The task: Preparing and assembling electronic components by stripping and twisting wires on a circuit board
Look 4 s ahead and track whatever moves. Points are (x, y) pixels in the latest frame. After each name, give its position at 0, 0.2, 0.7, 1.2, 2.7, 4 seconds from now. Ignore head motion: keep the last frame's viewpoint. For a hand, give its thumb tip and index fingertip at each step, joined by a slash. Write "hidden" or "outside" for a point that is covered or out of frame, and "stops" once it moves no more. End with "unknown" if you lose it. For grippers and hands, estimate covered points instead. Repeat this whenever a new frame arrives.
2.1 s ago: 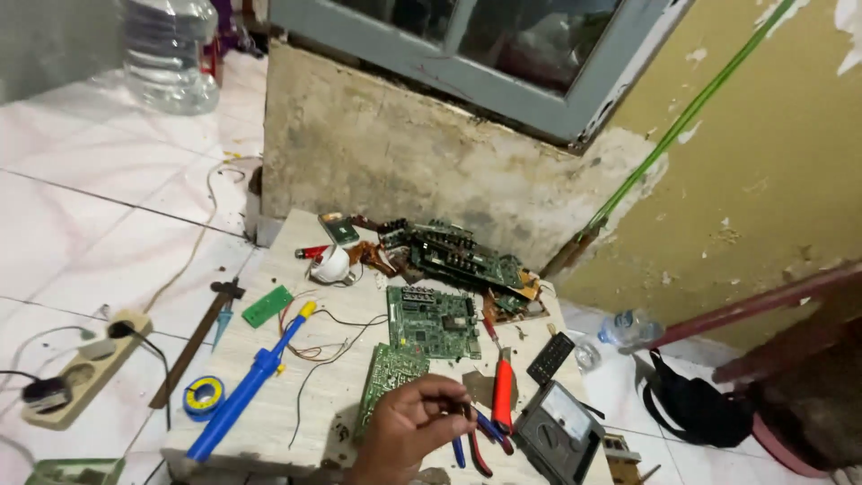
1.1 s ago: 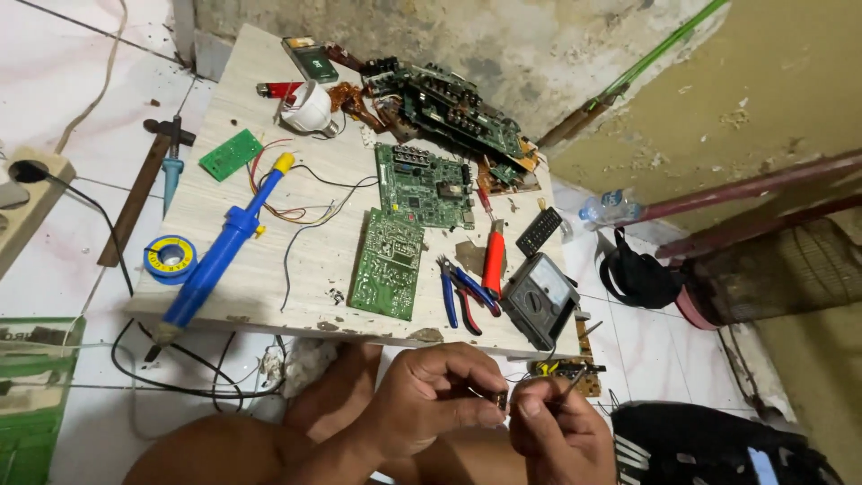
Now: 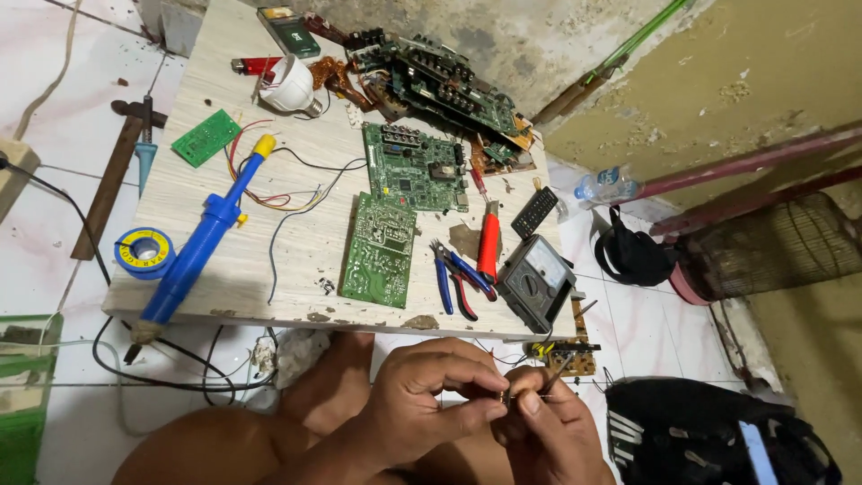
small black coil component with copper wire: (501, 396) (504, 397) (510, 403) (512, 404) outside outside
metal tweezers: (554, 377) (550, 375) (540, 368) (543, 374) (606, 474) outside
left hand: (497, 416)/(498, 391) (502, 416)/(500, 391) (501, 420)/(504, 395) (502, 419)/(503, 394) outside outside
right hand: (527, 397)/(515, 393) (526, 393)/(520, 399) (520, 401)/(508, 394) (523, 405)/(516, 404) outside outside

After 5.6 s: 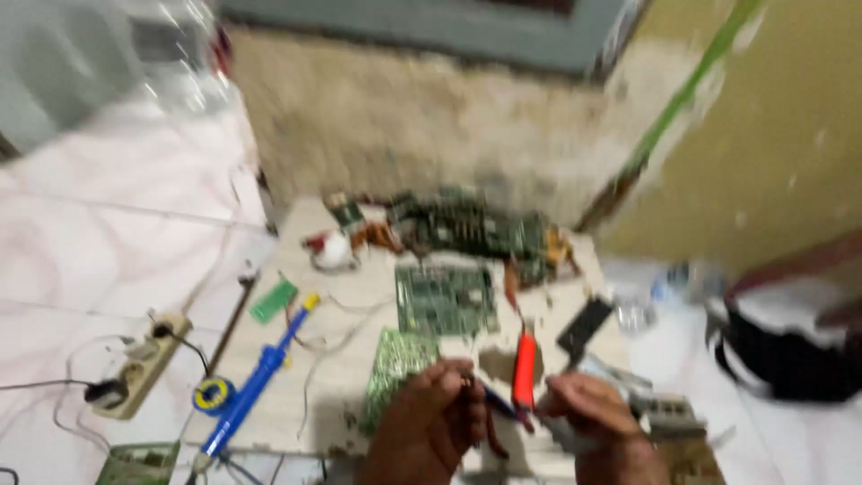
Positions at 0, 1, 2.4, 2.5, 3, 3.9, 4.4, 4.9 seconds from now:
small black coil component with copper wire: (469, 384) (497, 457) (519, 475) (517, 474) (516, 473) (508, 476) (504, 477) (492, 459)
metal tweezers: hidden (552, 468) outside outside outside outside outside outside
left hand: (448, 396)/(464, 378) (478, 460)/(494, 446) (502, 481)/(511, 476) (501, 480)/(509, 475) (500, 483)/(511, 468) outside/(504, 462) outside/(501, 467) (478, 463)/(495, 446)
right hand: (637, 447)/(566, 412) (582, 478)/(562, 468) outside outside outside outside outside outside

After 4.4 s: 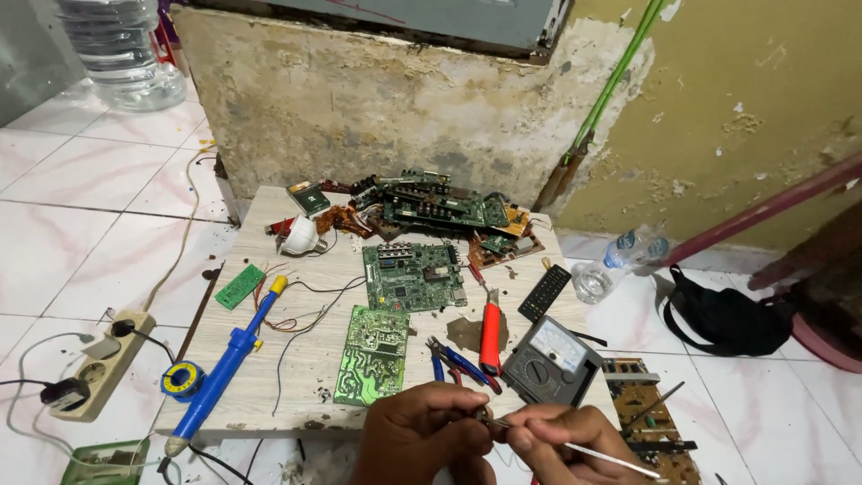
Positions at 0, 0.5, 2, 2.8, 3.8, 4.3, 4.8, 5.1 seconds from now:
metal tweezers: (572, 447) (578, 447) (552, 465) (552, 463) (565, 439) (567, 447) (571, 452) (574, 452)
left hand: (478, 437)/(481, 406) (458, 405)/(476, 390) (458, 421)/(475, 404) (467, 429)/(480, 406) (479, 422)/(483, 392) (482, 431)/(483, 404) (487, 437)/(488, 408) (487, 442)/(487, 419)
right hand: (522, 434)/(543, 436) (561, 452)/(584, 437) (526, 463)/(556, 457) (536, 476)/(559, 455) (549, 443)/(569, 436) (548, 448)/(569, 439) (553, 451)/(572, 442) (552, 451)/(575, 443)

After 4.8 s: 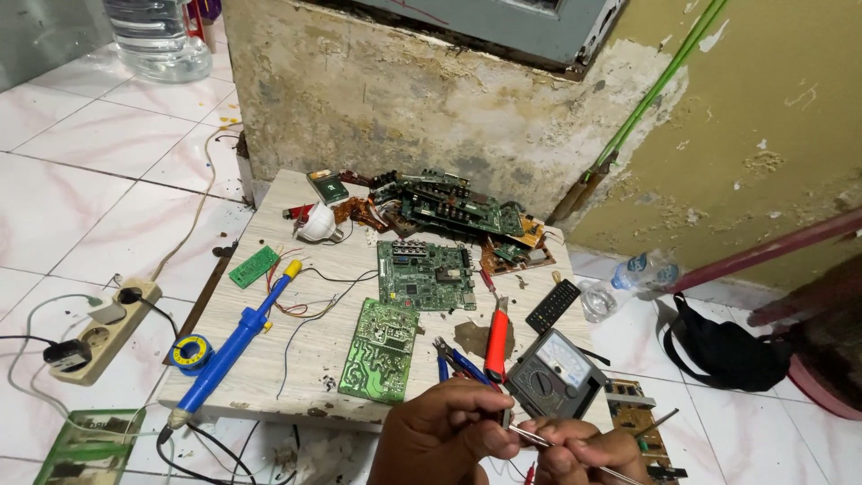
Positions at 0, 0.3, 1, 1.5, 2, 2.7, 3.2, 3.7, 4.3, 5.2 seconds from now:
small black coil component with copper wire: (505, 418) (504, 424) (491, 410) (497, 423) (502, 429) (499, 422) (498, 413) (487, 412) (494, 418) (486, 407)
metal tweezers: (579, 459) (583, 460) (634, 455) (564, 467) (553, 461) (578, 440) (579, 439) (576, 444) (600, 471) (616, 470)
left hand: (501, 437)/(503, 408) (502, 443)/(502, 420) (493, 433)/(487, 407) (504, 446)/(492, 419) (512, 453)/(493, 422) (497, 442)/(489, 415) (497, 436)/(491, 411) (493, 429)/(488, 406) (502, 436)/(498, 416) (497, 426)/(489, 412)
right hand: (561, 457)/(582, 450) (561, 457)/(585, 451) (622, 460)/(634, 444) (585, 481)/(596, 468) (553, 482)/(586, 468) (552, 445)/(565, 430) (550, 442)/(569, 428) (551, 444)/(573, 427) (552, 435)/(593, 451) (570, 440)/(596, 440)

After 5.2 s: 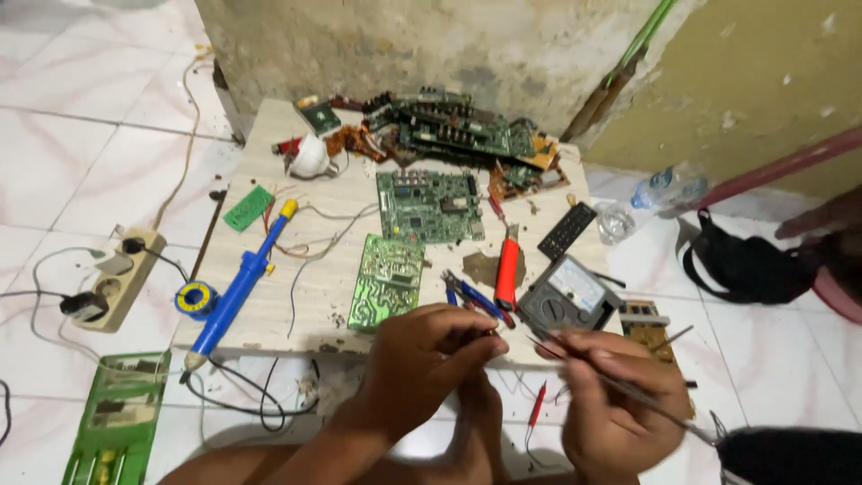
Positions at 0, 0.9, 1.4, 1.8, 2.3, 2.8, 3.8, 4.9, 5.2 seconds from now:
small black coil component with copper wire: (488, 333) (516, 357) (507, 355) (496, 348) (497, 349) (490, 341) (507, 346) (508, 354) (495, 349)
metal tweezers: (626, 391) (568, 374) (567, 354) (600, 353) (632, 359) (637, 392) (583, 364) (589, 371) (636, 360)
left hand: (499, 352)/(491, 338) (514, 379)/(516, 357) (512, 375)/(507, 346) (502, 370)/(500, 342) (499, 366)/(501, 342) (495, 357)/(493, 337) (504, 370)/(508, 341) (503, 372)/(508, 346) (496, 366)/(503, 340)
right hand: (578, 362)/(606, 362) (529, 360)/(525, 361) (533, 374)/(530, 358) (570, 362)/(570, 357) (576, 358)/(579, 352) (582, 375)/(590, 364) (536, 358)/(537, 354) (543, 369)/(542, 368) (589, 361)/(586, 360)

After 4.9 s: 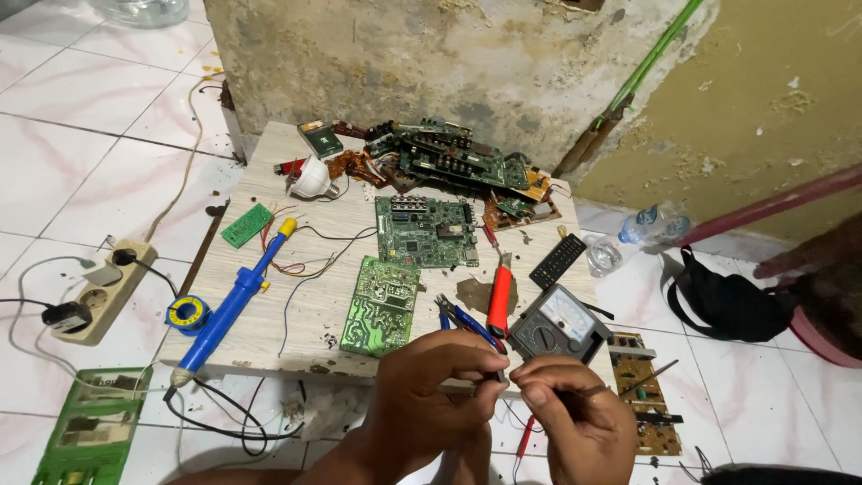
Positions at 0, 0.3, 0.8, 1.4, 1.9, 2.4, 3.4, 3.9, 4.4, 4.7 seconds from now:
small black coil component with copper wire: (500, 376) (487, 370) (495, 380) (503, 391) (505, 384) (510, 388) (515, 404) (516, 407) (499, 394) (448, 330)
metal tweezers: (576, 395) (622, 384) (603, 389) (585, 405) (589, 401) (578, 410) (584, 398) (590, 402) (591, 377) hidden
left hand: (494, 393)/(500, 367) (487, 388)/(494, 361) (491, 406)/(502, 372) (498, 414)/(509, 385) (499, 403)/(501, 379) (503, 408)/(508, 379) (509, 422)/(511, 391) (503, 424)/(511, 398) (496, 414)/(499, 376) (459, 351)/(460, 322)
right hand: (532, 392)/(532, 390) (577, 384)/(574, 383) (549, 387)/(555, 367) (538, 397)/(536, 391) (530, 403)/(560, 373) (525, 402)/(526, 390) (534, 403)/(531, 399) (537, 403)/(537, 401) (564, 386)/(564, 378) (589, 343)/(579, 315)

